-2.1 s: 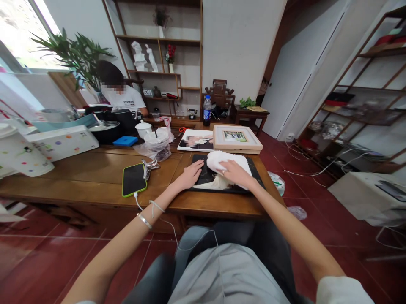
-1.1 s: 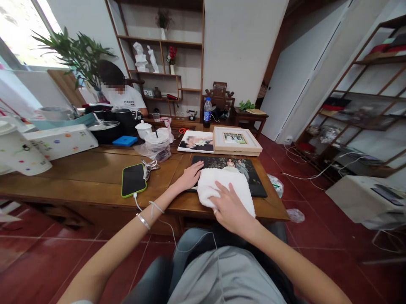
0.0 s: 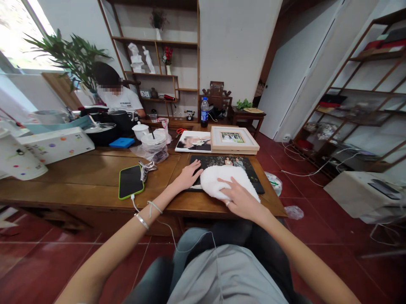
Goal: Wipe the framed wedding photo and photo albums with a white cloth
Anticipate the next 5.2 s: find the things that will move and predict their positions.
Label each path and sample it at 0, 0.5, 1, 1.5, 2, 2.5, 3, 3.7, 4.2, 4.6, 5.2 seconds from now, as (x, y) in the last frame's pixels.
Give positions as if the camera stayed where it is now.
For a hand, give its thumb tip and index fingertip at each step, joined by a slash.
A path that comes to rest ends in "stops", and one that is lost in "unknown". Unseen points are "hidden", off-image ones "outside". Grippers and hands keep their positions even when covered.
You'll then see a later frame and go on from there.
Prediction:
white cloth: (228, 184) (240, 161) (244, 185) (237, 161) (232, 180) (229, 162) (228, 179) (229, 160) (224, 184) (230, 166) (222, 187)
right hand: (226, 199)/(216, 197) (235, 163)/(230, 162) (245, 203)/(238, 205) (232, 163)/(227, 162) (229, 198)/(220, 195) (221, 168)/(218, 165) (222, 194)/(213, 189) (223, 166)/(217, 165) (219, 202)/(209, 199) (223, 171)/(216, 169) (220, 206)/(210, 205)

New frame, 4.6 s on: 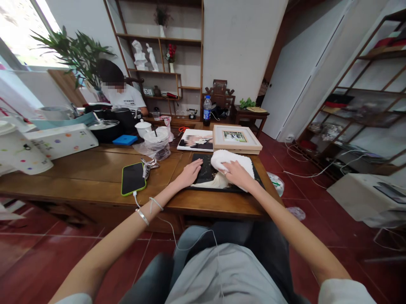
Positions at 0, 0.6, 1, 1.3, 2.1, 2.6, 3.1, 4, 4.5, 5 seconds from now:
white cloth: (232, 165) (224, 186) (235, 170) (212, 157) (237, 169) (242, 171) (237, 173) (261, 176) (224, 184) (261, 185)
left hand: (201, 166)/(205, 163) (201, 165)/(204, 162) (205, 170)/(206, 164) (207, 175)/(205, 167) (208, 175)/(206, 166) (205, 172)/(206, 167) (204, 171)/(206, 166) stops
right hand: (224, 171)/(218, 169) (221, 205)/(211, 204) (227, 162)/(225, 163) (202, 152)/(202, 155) (227, 167)/(223, 167) (236, 171)/(228, 169) (231, 184)/(223, 181) (257, 183)/(249, 183) (219, 201)/(208, 199) (260, 193)/(255, 196)

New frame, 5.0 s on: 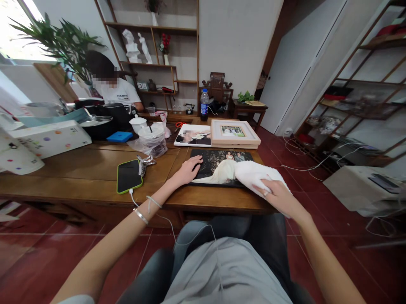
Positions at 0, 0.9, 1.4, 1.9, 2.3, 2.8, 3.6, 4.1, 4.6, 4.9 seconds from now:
white cloth: (260, 179) (215, 176) (231, 181) (231, 158) (212, 152) (254, 161) (244, 168) (240, 171) (237, 160) (231, 176)
left hand: (200, 165)/(203, 163) (196, 158)/(201, 155) (200, 164)/(202, 159) (200, 164)/(203, 161) stops
right hand: (259, 188)/(254, 190) (209, 192)/(199, 189) (231, 196)/(227, 196) (225, 152)/(224, 155) (205, 147)/(206, 151) (251, 153)/(250, 156) (242, 166)/(243, 172) (238, 169)/(239, 175) (234, 159)/(233, 163) (231, 187)/(232, 192)

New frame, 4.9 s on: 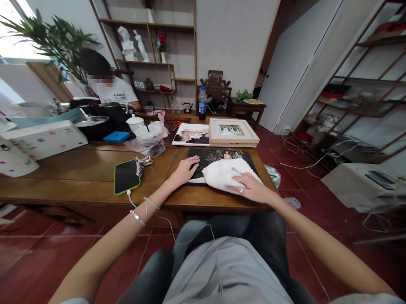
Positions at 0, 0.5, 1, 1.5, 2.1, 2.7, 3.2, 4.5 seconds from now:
white cloth: (230, 176) (229, 154) (225, 171) (230, 163) (217, 165) (241, 167) (214, 153) (222, 177)
left hand: (199, 164)/(202, 162) (199, 164)/(202, 162) (199, 164)/(203, 161) (199, 164)/(202, 161) (196, 157)/(200, 153) (200, 165)/(202, 161) (200, 165)/(203, 161) (185, 155)/(185, 152)
right hand: (230, 187)/(231, 191) (224, 150)/(223, 152) (219, 176)/(220, 181) (225, 160)/(225, 164) (208, 176)/(203, 176) (238, 165)/(237, 168) (206, 150)/(204, 149) (225, 188)/(232, 193)

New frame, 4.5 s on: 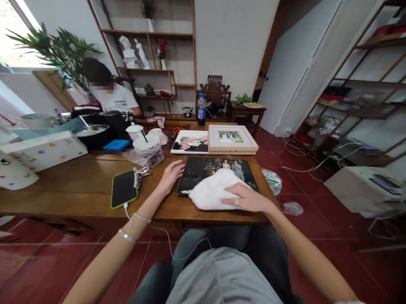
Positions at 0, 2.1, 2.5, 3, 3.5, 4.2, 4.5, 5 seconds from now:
white cloth: (219, 190) (293, 156) (247, 176) (246, 176) (245, 177) (246, 176) (244, 170) (244, 169)
left hand: (183, 165)/(183, 161) (183, 170)/(185, 170) (188, 173)/(189, 174) (192, 179)/(181, 177) (195, 183)/(180, 174) (195, 183)/(181, 176) (195, 182)/(181, 176) (199, 182)/(198, 172)
right hand: (221, 202)/(229, 207) (272, 173)/(276, 169) (251, 191)/(240, 193) (247, 192)/(237, 193) (246, 194)/(235, 193) (249, 193)/(237, 191) (246, 186)/(235, 185) (247, 184)/(235, 181)

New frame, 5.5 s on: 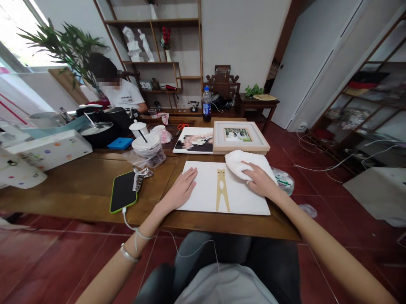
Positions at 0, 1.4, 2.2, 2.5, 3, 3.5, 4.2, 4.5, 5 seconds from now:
white cloth: (249, 168) (246, 168) (248, 173) (245, 170) (255, 200) (243, 169) (242, 192) (237, 169) (244, 212)
right hand: (250, 180)/(239, 175) (246, 179)/(234, 172) (247, 187)/(235, 179) (243, 180)/(233, 172) (257, 218)/(248, 215) (233, 169)/(230, 163) (245, 205)/(231, 199) (230, 174)/(222, 173) (243, 236)/(225, 229)

